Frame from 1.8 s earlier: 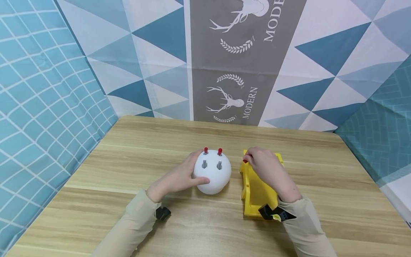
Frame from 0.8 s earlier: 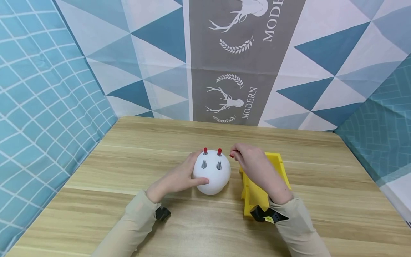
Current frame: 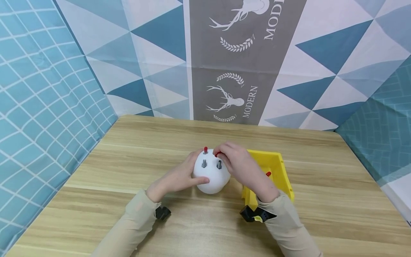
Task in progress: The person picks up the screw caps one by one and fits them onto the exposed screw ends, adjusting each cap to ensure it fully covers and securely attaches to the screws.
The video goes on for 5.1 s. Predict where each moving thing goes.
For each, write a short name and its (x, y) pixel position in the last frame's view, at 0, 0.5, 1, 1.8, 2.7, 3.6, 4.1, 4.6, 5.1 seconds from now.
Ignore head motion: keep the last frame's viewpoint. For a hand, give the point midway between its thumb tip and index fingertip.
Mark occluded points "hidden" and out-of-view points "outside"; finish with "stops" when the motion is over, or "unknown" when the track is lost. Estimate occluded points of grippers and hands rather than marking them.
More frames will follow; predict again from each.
small red screw cap: (217, 155) (210, 157) (205, 159) (204, 160) hidden hidden hidden (204, 161) (204, 162)
right hand: (212, 157) (205, 158) (200, 160) (199, 161) (201, 163) (201, 164) (199, 165) (198, 165) (196, 162)

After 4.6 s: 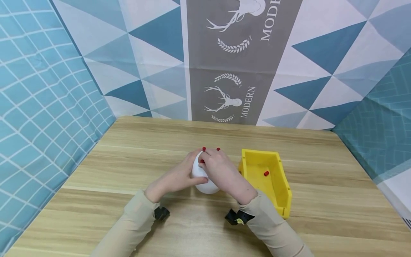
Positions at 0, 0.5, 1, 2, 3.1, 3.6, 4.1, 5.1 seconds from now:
right hand: (196, 165) (194, 162) (195, 160) (205, 163) (231, 160) (242, 164) (250, 167) (258, 174)

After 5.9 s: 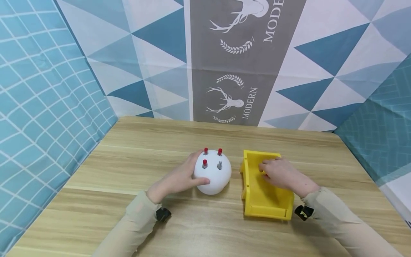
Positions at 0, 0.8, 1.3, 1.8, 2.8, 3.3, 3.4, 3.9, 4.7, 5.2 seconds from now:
small red screw cap: hidden hidden hidden hidden hidden (266, 172) (265, 172) (260, 170) (244, 164) (232, 162)
right hand: (261, 177) (263, 172) (265, 173) (265, 174) (268, 174) (267, 173) (267, 173) (260, 174) (241, 167) (227, 164)

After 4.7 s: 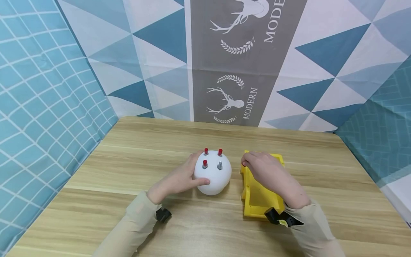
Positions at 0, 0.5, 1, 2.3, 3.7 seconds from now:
small red screw cap: (244, 164) (232, 162) (227, 162) (219, 162) (219, 164)
right hand: (241, 168) (227, 165) (222, 163) (213, 165) (213, 167)

